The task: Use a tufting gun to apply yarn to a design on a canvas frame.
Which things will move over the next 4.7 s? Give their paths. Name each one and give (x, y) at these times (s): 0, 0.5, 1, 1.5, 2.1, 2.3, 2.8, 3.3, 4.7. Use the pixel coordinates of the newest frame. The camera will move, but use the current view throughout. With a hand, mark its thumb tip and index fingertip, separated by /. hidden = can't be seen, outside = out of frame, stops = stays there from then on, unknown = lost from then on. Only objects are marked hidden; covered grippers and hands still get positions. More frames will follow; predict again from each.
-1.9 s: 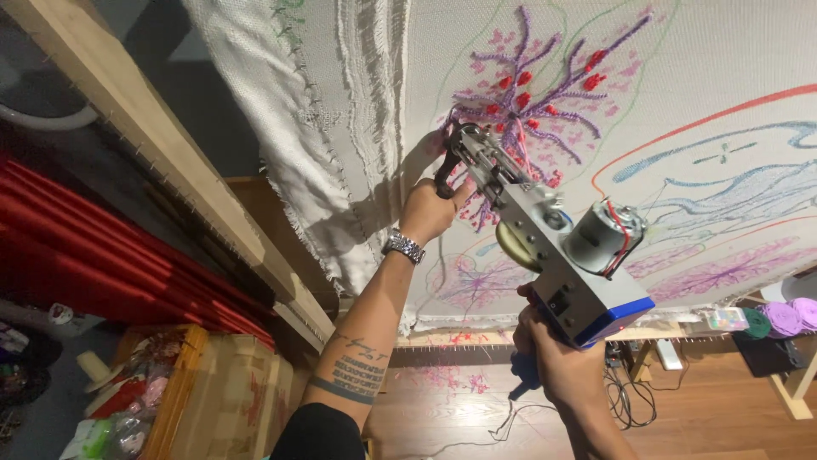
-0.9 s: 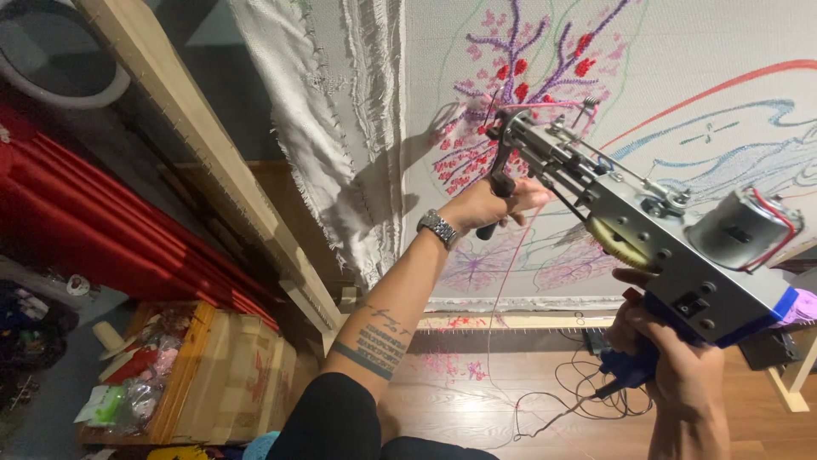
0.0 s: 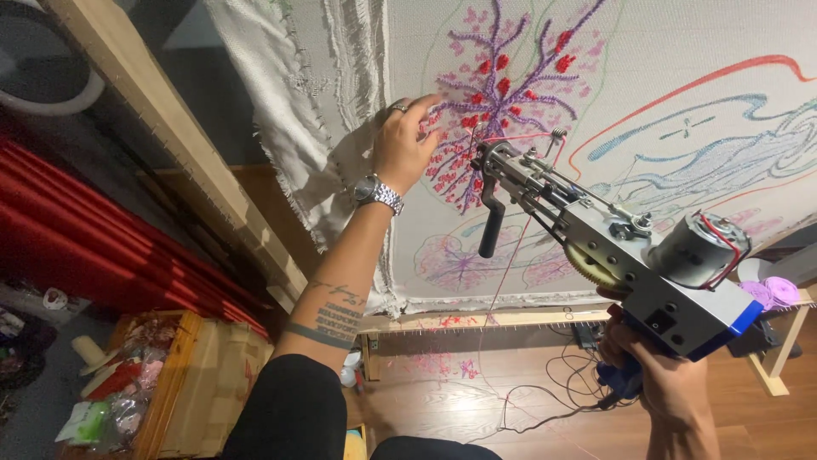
silver and blue tufting gun: (620, 254) (638, 262) (627, 264) (606, 260) (609, 255) (610, 255) (598, 238) (592, 228) (545, 217)
left hand: (438, 128)/(439, 97) (441, 113)/(444, 109) (412, 125)/(420, 133) (500, 236)/(491, 221) (501, 228)/(501, 223) (502, 231)/(500, 223) (512, 220)/(513, 222) (516, 211)/(514, 209) (477, 185)/(477, 183)
right hand: (618, 333)/(627, 305) (629, 344)/(636, 322) (634, 348)/(645, 328) (614, 339)/(609, 320) (618, 341)/(618, 329) (620, 340)/(598, 296) (595, 324)/(577, 284) (585, 312)/(570, 274) (513, 285)/(507, 256)

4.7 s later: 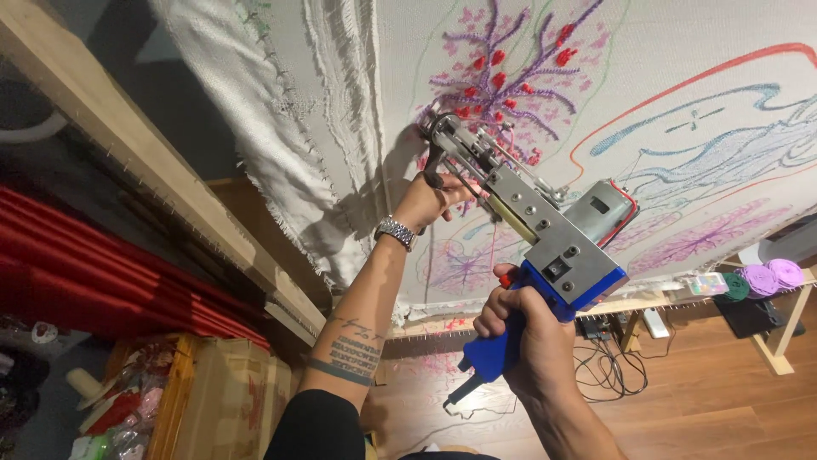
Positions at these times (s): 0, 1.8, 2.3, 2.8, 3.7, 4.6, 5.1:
silver and blue tufting gun: (536, 224) (518, 205) (525, 208) (529, 215) (546, 210) (552, 210) (535, 210)
left hand: (466, 194)/(466, 192) (466, 172)/(463, 176) (452, 177)/(457, 172) (479, 184)/(479, 190) (452, 181)/(463, 182) (456, 182)/(467, 177) (463, 179)/(471, 172)
right hand: (508, 297)/(500, 268) (501, 287)/(511, 251) (543, 292)/(553, 263) (633, 269)/(593, 198) (521, 282)/(505, 250) (529, 290)/(505, 251) (554, 284)/(561, 266)

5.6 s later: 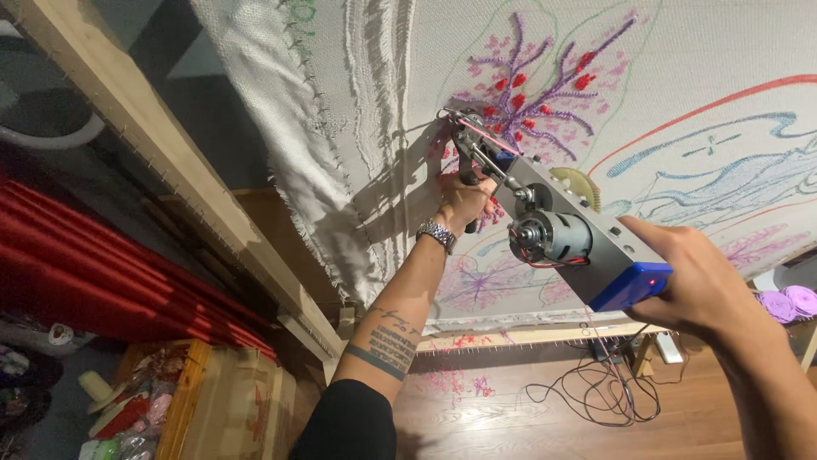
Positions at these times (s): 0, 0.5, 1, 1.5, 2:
silver and blue tufting gun: (551, 215) (557, 228) (578, 243) (649, 268) (676, 282)
left hand: (491, 186)/(494, 186) (478, 188)/(489, 188) (491, 199)/(489, 194) (551, 242)/(555, 236) (569, 254)/(579, 256)
right hand: (634, 305)/(613, 235) (559, 310)/(555, 286) (572, 329)/(574, 291) (663, 371)/(640, 309) (702, 384)/(679, 322)

